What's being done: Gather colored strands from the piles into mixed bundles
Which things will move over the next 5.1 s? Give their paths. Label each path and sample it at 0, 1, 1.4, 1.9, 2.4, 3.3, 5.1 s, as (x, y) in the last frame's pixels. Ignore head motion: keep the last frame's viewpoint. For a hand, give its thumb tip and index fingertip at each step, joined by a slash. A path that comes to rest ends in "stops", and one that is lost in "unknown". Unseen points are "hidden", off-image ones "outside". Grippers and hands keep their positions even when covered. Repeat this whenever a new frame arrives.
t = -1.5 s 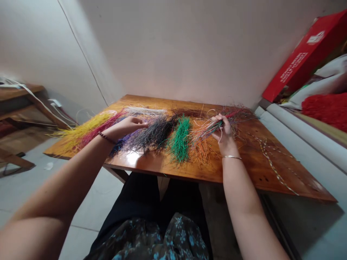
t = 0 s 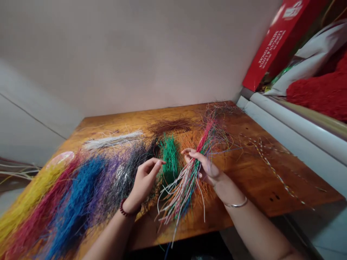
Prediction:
bundle of mixed colored strands: (195, 163) (191, 160) (191, 162) (196, 155) (207, 147) (224, 142) (211, 145)
left hand: (162, 163)/(164, 166) (143, 196)/(149, 186) (207, 211)/(212, 196) outside outside/(93, 239) (170, 204)/(172, 193) unknown
right hand: (189, 154)/(183, 156) (187, 152)/(188, 159) (185, 155)/(186, 161) (191, 147)/(193, 152) (206, 137)/(209, 142) (226, 133)/(228, 138) (212, 135)/(212, 138)

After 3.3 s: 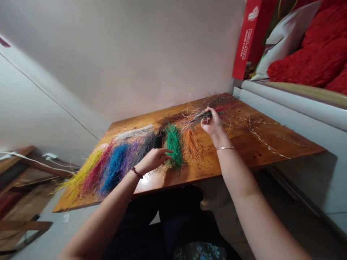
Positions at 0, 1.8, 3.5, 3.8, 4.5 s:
bundle of mixed colored strands: (207, 115) (198, 120) stops
right hand: (207, 108)/(208, 111) (198, 112)/(198, 115) stops

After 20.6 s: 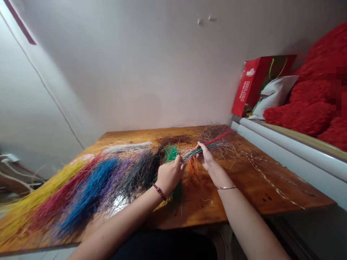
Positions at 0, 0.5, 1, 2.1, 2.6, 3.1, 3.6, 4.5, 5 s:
bundle of mixed colored strands: (200, 149) (197, 150) (197, 150) (194, 152) stops
left hand: (184, 164)/(181, 163) (175, 158)/(174, 159) (171, 153)/(171, 155) (176, 158)/(177, 156) stops
right hand: (197, 142)/(198, 146) (196, 142)/(198, 146) (196, 143)/(197, 147) (192, 144)/(194, 149) stops

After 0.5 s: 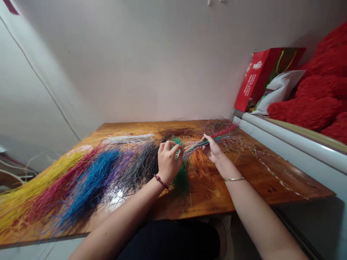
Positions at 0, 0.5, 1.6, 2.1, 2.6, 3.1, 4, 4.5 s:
left hand: (183, 149)/(182, 151) (178, 144)/(178, 147) (183, 150)/(184, 147) (183, 149)/(183, 149) (185, 150)/(185, 150) (183, 149)/(183, 150) stops

